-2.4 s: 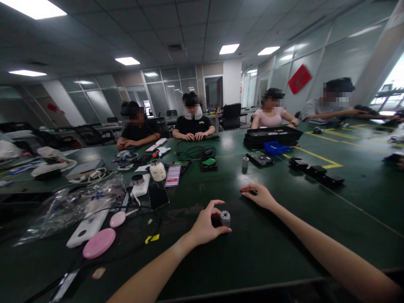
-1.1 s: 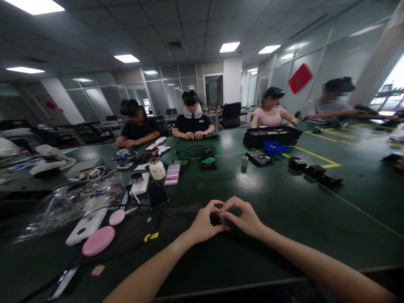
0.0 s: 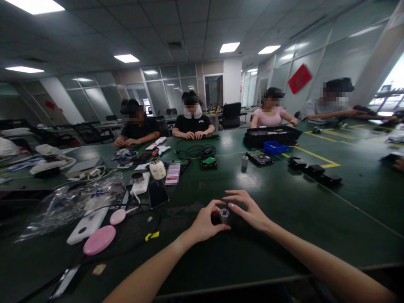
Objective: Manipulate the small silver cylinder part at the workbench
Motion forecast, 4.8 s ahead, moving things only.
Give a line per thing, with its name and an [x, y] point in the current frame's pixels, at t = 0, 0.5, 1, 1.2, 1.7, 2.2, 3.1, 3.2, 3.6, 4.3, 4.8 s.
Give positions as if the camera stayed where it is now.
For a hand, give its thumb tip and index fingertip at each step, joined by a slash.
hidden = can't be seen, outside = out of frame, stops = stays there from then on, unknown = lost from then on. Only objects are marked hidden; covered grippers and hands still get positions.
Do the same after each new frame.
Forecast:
right hand: [231, 205]/[225, 202] [232, 196]/[229, 193] [240, 195]/[239, 192] [232, 200]/[230, 198] [224, 210]/[223, 210] [226, 212]/[223, 206] [240, 196]/[239, 194] [239, 197]/[238, 193] [228, 205]/[226, 204] [224, 211]/[224, 211] [226, 213]/[221, 209]

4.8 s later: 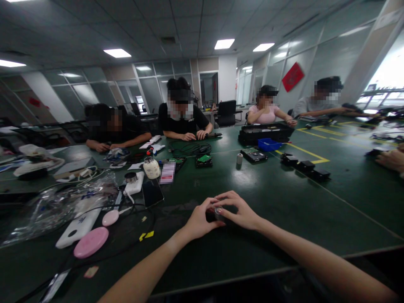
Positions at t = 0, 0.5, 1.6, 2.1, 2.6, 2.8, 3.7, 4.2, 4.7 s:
right hand: [220, 210]/[215, 206] [230, 194]/[229, 192] [218, 209]/[216, 207] [218, 210]/[218, 209] [219, 211]/[215, 208] [220, 209]/[217, 208] [231, 193]/[229, 192] [221, 205]/[221, 206] [220, 209]/[220, 209]

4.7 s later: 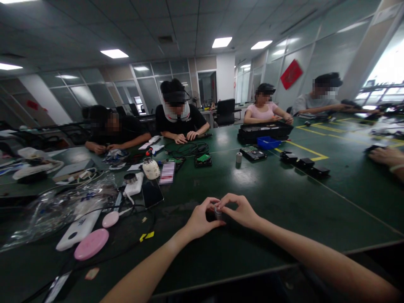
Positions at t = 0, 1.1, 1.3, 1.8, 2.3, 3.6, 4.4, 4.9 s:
left hand: [226, 225]/[222, 204] [224, 217]/[220, 205] [222, 211]/[219, 208] [222, 209]/[223, 203] [222, 210]/[223, 203] [211, 199]/[212, 199] [219, 208]/[223, 205] [218, 209]/[225, 203]
right hand: [220, 208]/[219, 209] [227, 192]/[223, 201] [224, 195]/[220, 204] [227, 208]/[217, 208] [220, 224]/[215, 210] [219, 224]/[215, 212] [219, 225]/[218, 215] [219, 224]/[216, 212]

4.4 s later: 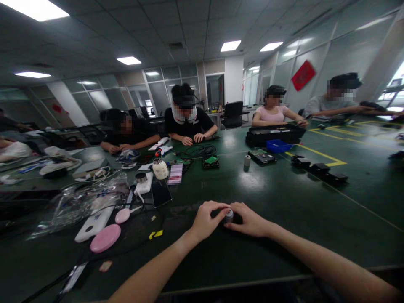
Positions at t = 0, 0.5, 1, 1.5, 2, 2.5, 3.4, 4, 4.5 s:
left hand: [228, 211]/[231, 208] [227, 212]/[233, 205] [228, 212]/[234, 205] [228, 212]/[228, 205] [231, 214]/[229, 208] [230, 214]/[230, 211] [214, 201]/[211, 197] [228, 212]/[221, 206] [229, 217]/[228, 206]

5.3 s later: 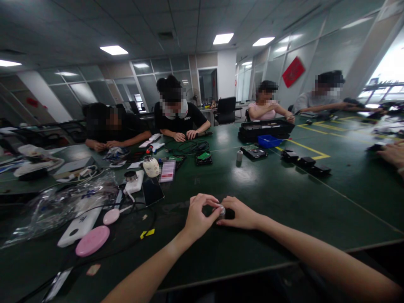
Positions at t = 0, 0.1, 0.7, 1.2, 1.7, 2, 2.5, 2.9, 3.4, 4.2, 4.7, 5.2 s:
left hand: [220, 209]/[218, 203] [220, 210]/[220, 204] [223, 212]/[219, 204] [223, 209]/[224, 205] [225, 213]/[219, 203] [223, 210]/[220, 203] [223, 210]/[219, 203] [209, 194]/[208, 191] [208, 198]/[205, 191] [218, 202]/[222, 205] [222, 208]/[220, 202] [208, 199]/[204, 190]

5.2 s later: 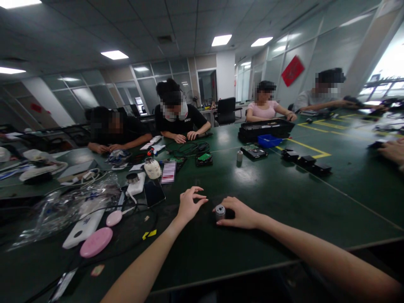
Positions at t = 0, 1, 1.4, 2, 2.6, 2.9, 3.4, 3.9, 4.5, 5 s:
left hand: [208, 199]/[205, 191] [221, 207]/[218, 203] [224, 208]/[222, 201] [219, 207]/[219, 201] [226, 222]/[217, 195] [228, 224]/[220, 199] [228, 224]/[222, 200] [229, 224]/[223, 202] [229, 223]/[225, 211] [229, 224]/[226, 209]
right hand: [219, 226]/[216, 214] [220, 225]/[218, 214] [220, 225]/[215, 210] [219, 224]/[215, 210] [226, 218]/[214, 203] [229, 203]/[225, 202] [223, 197]/[223, 193] [235, 194]/[233, 189] [219, 208]/[220, 207] [225, 195]/[223, 190]

